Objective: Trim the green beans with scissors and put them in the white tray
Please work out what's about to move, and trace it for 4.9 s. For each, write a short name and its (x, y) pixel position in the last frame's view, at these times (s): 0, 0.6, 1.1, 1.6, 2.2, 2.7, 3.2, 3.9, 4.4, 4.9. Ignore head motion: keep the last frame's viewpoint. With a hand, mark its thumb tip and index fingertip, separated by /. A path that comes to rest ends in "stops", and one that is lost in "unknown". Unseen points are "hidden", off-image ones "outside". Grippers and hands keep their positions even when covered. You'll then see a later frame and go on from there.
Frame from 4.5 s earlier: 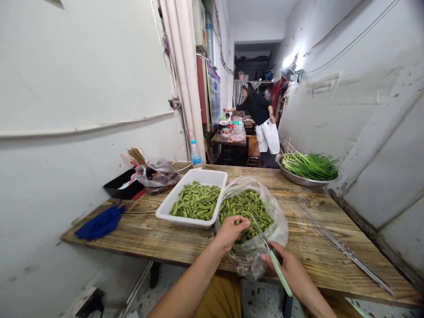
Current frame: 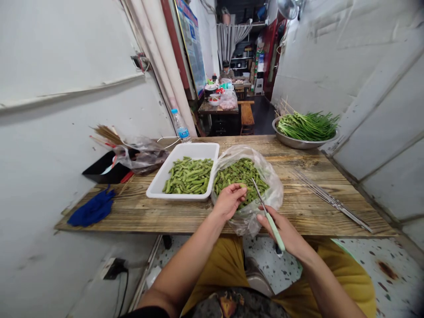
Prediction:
scissors with pale green handle: (268, 216) (273, 218) (277, 219) (272, 217) (273, 217) (272, 216) (278, 218) (277, 222) (271, 215) (268, 218)
green bean pod: hidden hidden hidden (249, 196) (248, 193) (251, 197) (198, 167) hidden hidden hidden
green bean pod: hidden hidden hidden hidden hidden hidden hidden (245, 184) (244, 193) (241, 189)
left hand: (249, 190)/(246, 188) (239, 185)/(235, 188) (248, 198)/(247, 199) (256, 199)/(255, 200) (251, 189)/(247, 189) (255, 192)/(249, 194) (210, 171)/(207, 166) (248, 187)/(252, 186) (253, 195)/(254, 196) (247, 190)/(247, 193)

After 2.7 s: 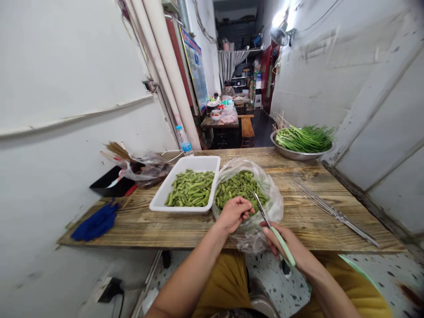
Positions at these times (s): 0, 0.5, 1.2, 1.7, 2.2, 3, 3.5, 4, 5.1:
scissors with pale green handle: (272, 229) (278, 230) (278, 235) (271, 227) (268, 230) (270, 230) (267, 231) (278, 239) (278, 232)
green bean pod: (250, 209) (199, 180) hidden hidden hidden hidden hidden hidden hidden
green bean pod: hidden hidden (245, 196) (244, 205) (241, 201) (239, 200) (246, 212) (240, 198) hidden
left hand: (254, 204)/(248, 206) (211, 183)/(208, 179) (248, 199)/(251, 198) (252, 207)/(254, 208) (247, 202)/(247, 205) (244, 200)/(245, 201) (251, 210)/(247, 220) (242, 201)/(246, 199) (256, 211)/(254, 213)
right hand: (263, 228)/(259, 227) (269, 233)/(266, 228) (269, 235)/(267, 234) (262, 230)/(262, 230) (261, 235)/(259, 226) (263, 233)/(261, 223) (259, 235)/(258, 223) (273, 241)/(275, 242) (270, 233)/(266, 223)

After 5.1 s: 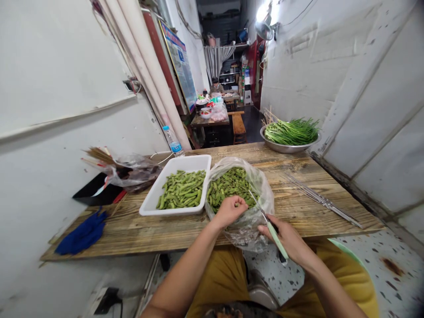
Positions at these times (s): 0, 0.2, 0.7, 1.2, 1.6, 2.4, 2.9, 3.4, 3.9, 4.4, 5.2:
left hand: (247, 205)/(246, 208) (246, 205)/(244, 209) (245, 208)/(243, 210) (242, 209)/(240, 211) (240, 203)/(239, 201) (243, 206)/(242, 215) (234, 200)/(236, 207) (230, 202)/(233, 203) (244, 204)/(245, 207) (238, 199)/(234, 199) (221, 194)/(223, 191)
right hand: (260, 226)/(258, 217) (258, 227)/(258, 216) (255, 226)/(257, 214) (256, 224)/(257, 224) (255, 229)/(256, 223) (255, 230)/(257, 211) (259, 225)/(259, 221) (262, 226)/(264, 216) (255, 226)/(255, 216) (252, 228)/(251, 221) (257, 225)/(257, 221)

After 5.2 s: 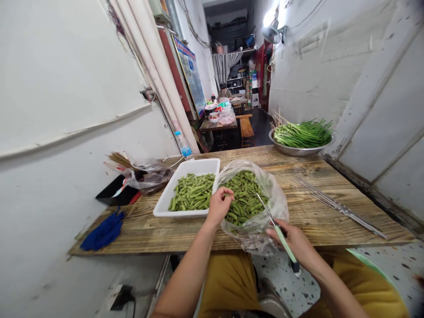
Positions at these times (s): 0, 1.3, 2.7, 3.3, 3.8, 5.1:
scissors with pale green handle: (277, 228) (273, 232) (275, 229) (272, 226) stops
green bean pod: hidden (247, 208) (233, 194) hidden hidden hidden
left hand: (231, 197)/(233, 194) (254, 208)/(249, 210) (236, 192)/(239, 192) (247, 195)/(247, 200) (251, 202)/(248, 203) (253, 205)/(253, 206)
right hand: (267, 231)/(268, 226) (265, 234)/(265, 234) (268, 233)/(267, 228) (265, 231)/(265, 220) (261, 231)/(262, 222) (263, 233)/(264, 218)

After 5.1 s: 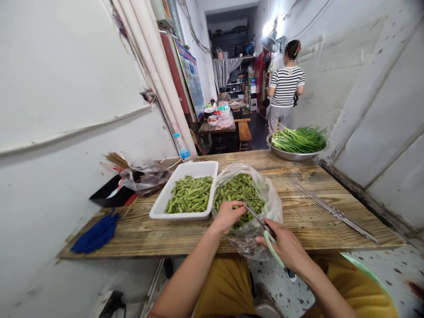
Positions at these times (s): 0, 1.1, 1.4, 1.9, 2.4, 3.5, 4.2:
green bean pod: hidden hidden hidden (240, 203) (243, 204) (243, 205) (219, 192)
left hand: (250, 208)/(250, 209) (221, 194)/(225, 191) (232, 202)/(235, 202) (248, 203)/(246, 200) (250, 206)/(251, 206) (246, 200)/(242, 200) (222, 192)/(223, 192)
right hand: (259, 236)/(261, 221) (267, 234)/(271, 224) (270, 236)/(270, 226) (261, 229)/(263, 222) (260, 229)/(260, 227) (260, 229)/(258, 226) (258, 232)/(258, 233)

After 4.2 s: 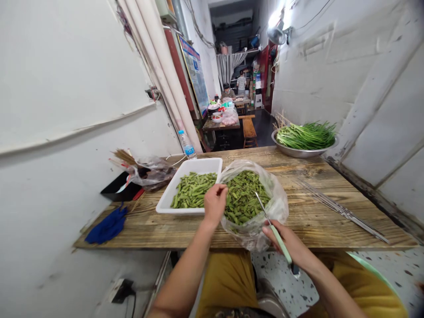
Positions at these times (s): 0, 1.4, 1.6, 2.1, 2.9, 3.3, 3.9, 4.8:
left hand: (226, 189)/(227, 189) (254, 210)/(252, 210) (255, 212)/(252, 212) (250, 204)/(244, 206) (234, 211)/(237, 214) (245, 211)/(246, 208) (252, 211)/(252, 210) (250, 206)/(251, 199)

